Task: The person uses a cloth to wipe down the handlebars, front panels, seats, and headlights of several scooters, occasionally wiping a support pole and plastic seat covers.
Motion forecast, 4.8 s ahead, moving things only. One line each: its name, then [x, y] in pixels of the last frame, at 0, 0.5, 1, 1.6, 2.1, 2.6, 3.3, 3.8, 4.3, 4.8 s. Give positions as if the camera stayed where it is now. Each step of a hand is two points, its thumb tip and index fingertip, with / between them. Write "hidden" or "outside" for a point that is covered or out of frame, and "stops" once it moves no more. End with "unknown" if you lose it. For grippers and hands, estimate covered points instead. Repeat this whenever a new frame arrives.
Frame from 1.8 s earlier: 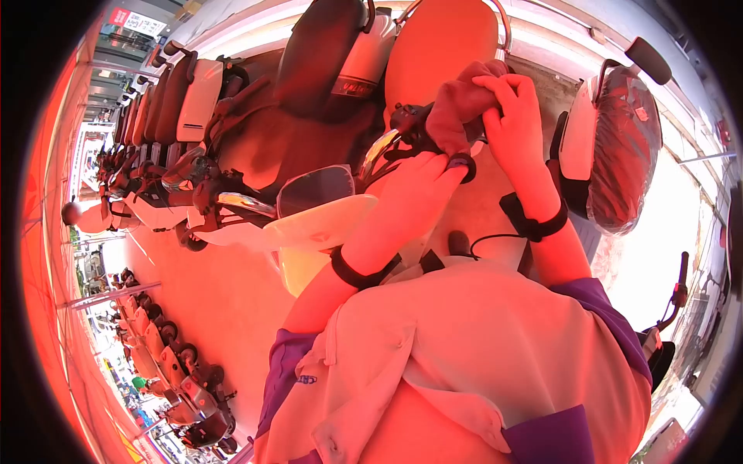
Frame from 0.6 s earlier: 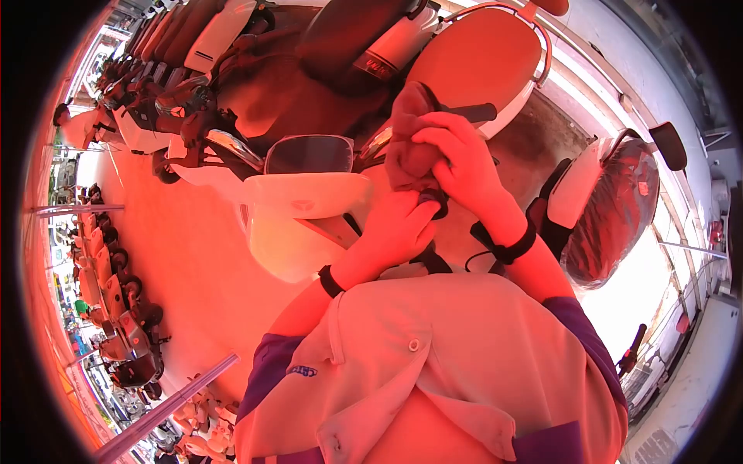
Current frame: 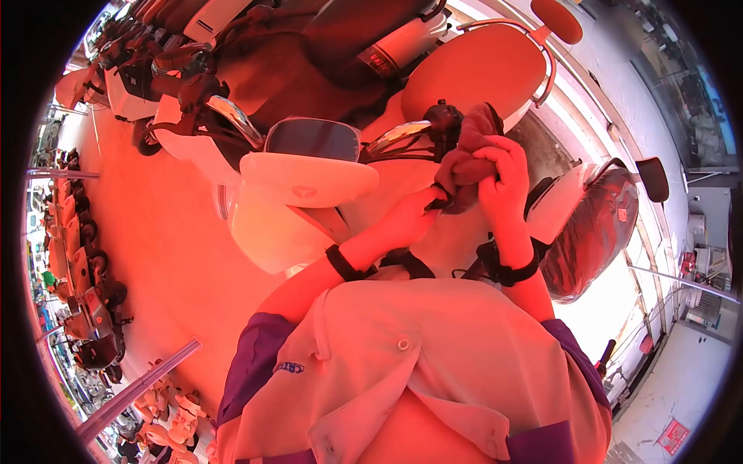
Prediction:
dark reddish cleaning cloth: [468, 157] [420, 171] [419, 184] [413, 177] [437, 213] [297, 183] [269, 237] [236, 222] [236, 207] [356, 340]
left hand: [435, 212]/[441, 204] [412, 175]/[416, 161] [424, 163]/[419, 138] [413, 164]/[415, 160] [423, 223]/[421, 214] [287, 204]/[266, 193] [269, 265]/[254, 241] [248, 241]/[231, 221] [246, 219]/[231, 205] [349, 346]/[346, 325]
right hand: [489, 171]/[480, 154] [443, 202]/[431, 183] [432, 209]/[429, 185] [432, 208]/[427, 186] [462, 216]/[459, 202] [337, 213]/[314, 201] [288, 265]/[277, 249] [257, 248]/[239, 229] [249, 237]/[239, 218] [360, 357]/[367, 346]

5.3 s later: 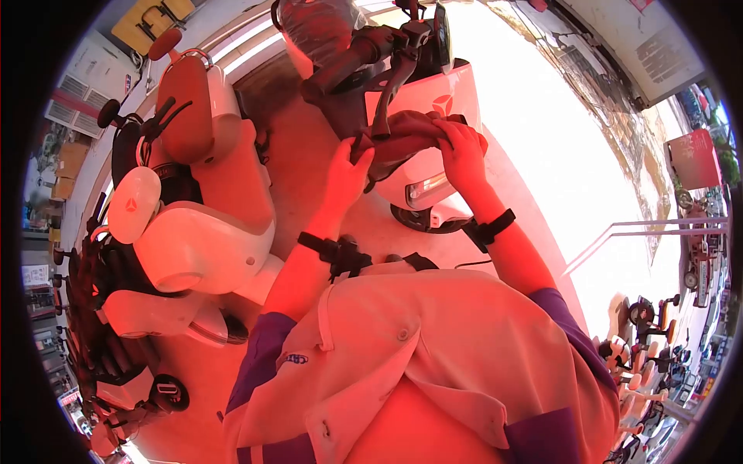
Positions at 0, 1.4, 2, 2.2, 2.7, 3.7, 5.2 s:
dark reddish cleaning cloth: [402, 137] [460, 87] [393, 80] [382, 85] [391, 141] [448, 22] [447, 9]
left hand: [370, 149]/[360, 139] [467, 111]/[461, 94] [401, 102]/[387, 91] [394, 93]/[378, 85] [409, 151]/[395, 139] [458, 40]/[443, 31] [457, 35]/[459, 19]
right hand: [442, 140]/[439, 121] [472, 103]/[467, 89] [417, 109]/[405, 89] [400, 103]/[392, 86] [415, 144]/[396, 140] [463, 39]/[456, 19] [449, 25]/[443, 7]

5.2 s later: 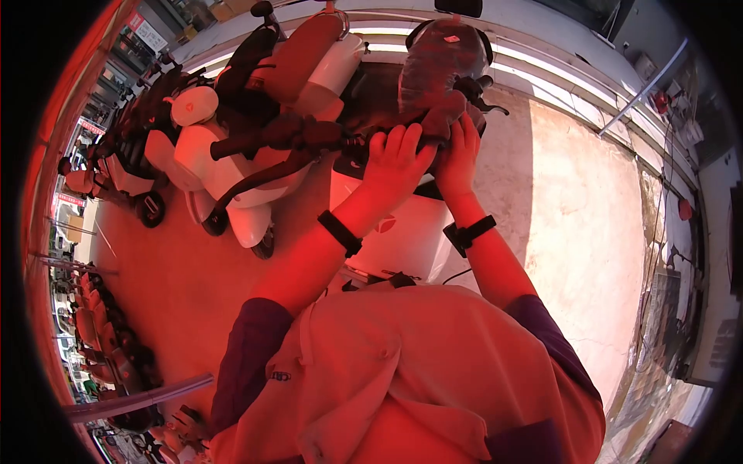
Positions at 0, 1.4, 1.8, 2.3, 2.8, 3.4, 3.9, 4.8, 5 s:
dark reddish cleaning cloth: [440, 122] [315, 171] [291, 166] [304, 164] [321, 177] [336, 198] [431, 171] [474, 163] [383, 160]
left hand: [413, 161]/[427, 143] [319, 211]/[314, 201] [309, 202]/[296, 187] [312, 195]/[304, 187] [318, 206]/[313, 196] [338, 208]/[338, 185] [415, 205]/[413, 190] [461, 208]/[462, 186] [391, 203]/[373, 196]
right hand: [443, 144]/[449, 118] [328, 178]/[311, 162] [309, 188]/[292, 166] [317, 180]/[308, 158] [333, 189]/[323, 170] [341, 204]/[331, 187] [448, 173]/[452, 158] [476, 168]/[484, 146] [420, 181]/[405, 165]

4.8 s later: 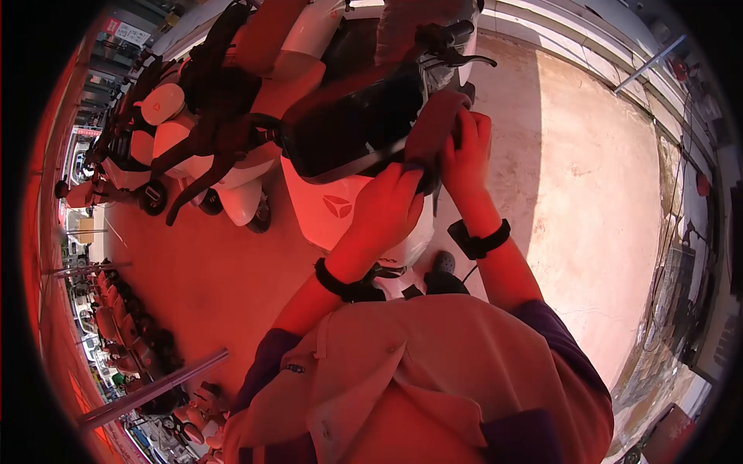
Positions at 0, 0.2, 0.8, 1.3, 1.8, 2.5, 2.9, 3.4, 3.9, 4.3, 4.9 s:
dark reddish cleaning cloth: [433, 133] [304, 151] [342, 221] [321, 207] [334, 207] [277, 176] [308, 219] [311, 223] [370, 205] [381, 100] [373, 69]
left hand: [415, 195]/[414, 168] [327, 196]/[308, 189] [342, 246]/[322, 234] [342, 224]/[327, 216] [363, 225]/[344, 216] [284, 190]/[281, 178] [325, 232]/[309, 225] [330, 235]/[315, 230] [356, 215]/[362, 213] [370, 149]/[329, 150] [407, 95]/[393, 81]
right hand: [441, 138]/[450, 110] [348, 172]/[318, 158] [375, 229]/[354, 214] [358, 233]/[333, 209] [384, 228]/[356, 213] [299, 207]/[277, 193] [341, 238]/[325, 232] [348, 240]/[328, 234] [414, 196]/[399, 199] [434, 67]/[407, 56] [341, 79]/[327, 90]

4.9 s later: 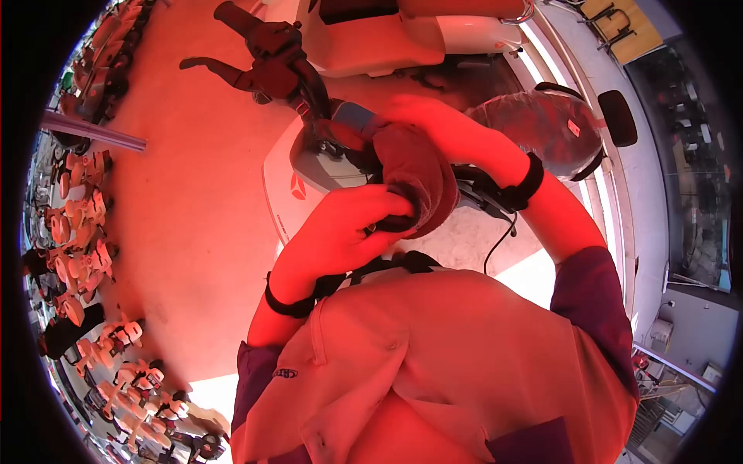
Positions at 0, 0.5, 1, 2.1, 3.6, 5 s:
dark reddish cleaning cloth: [416, 174] [433, 179] [428, 185] [297, 219] [319, 208] [383, 235]
left hand: [399, 234]/[405, 214] [406, 229]/[414, 211] [422, 216]/[409, 200] [325, 243]/[299, 226] [317, 210]/[308, 192] [366, 249]/[362, 232]
right hand: [395, 139]/[378, 131] [432, 168]/[412, 161] [412, 157]/[397, 157] [324, 251]/[308, 241] [337, 262]/[330, 259] [405, 251]/[402, 236]

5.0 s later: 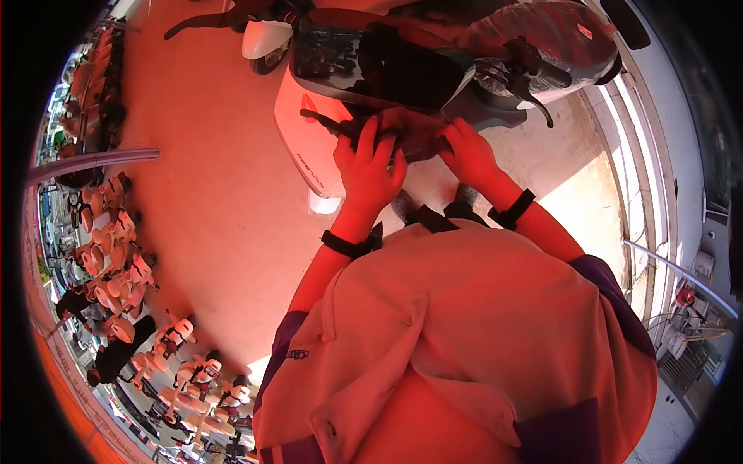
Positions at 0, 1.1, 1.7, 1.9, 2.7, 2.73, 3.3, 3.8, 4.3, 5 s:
dark reddish cleaning cloth: [409, 132] [393, 132] [427, 112] [422, 112] [400, 22] [410, 28] [327, 19] [492, 58] [484, 57] [490, 67]
left hand: [392, 149]/[383, 129] [383, 151]/[382, 132] [413, 126]/[412, 110] [404, 132]/[402, 114] [397, 54]/[379, 24] [407, 65]/[391, 34] [340, 60]/[306, 33] [492, 109]/[490, 87] [515, 92]/[508, 75] [529, 106]/[520, 93]
right hand: [437, 151]/[430, 133] [408, 154]/[408, 143] [438, 137]/[436, 123] [445, 135]/[436, 118] [443, 57]/[416, 22] [451, 65]/[427, 31] [392, 55]/[355, 14] [531, 55]/[520, 32] [497, 48]/[478, 46] [510, 62]/[490, 57]

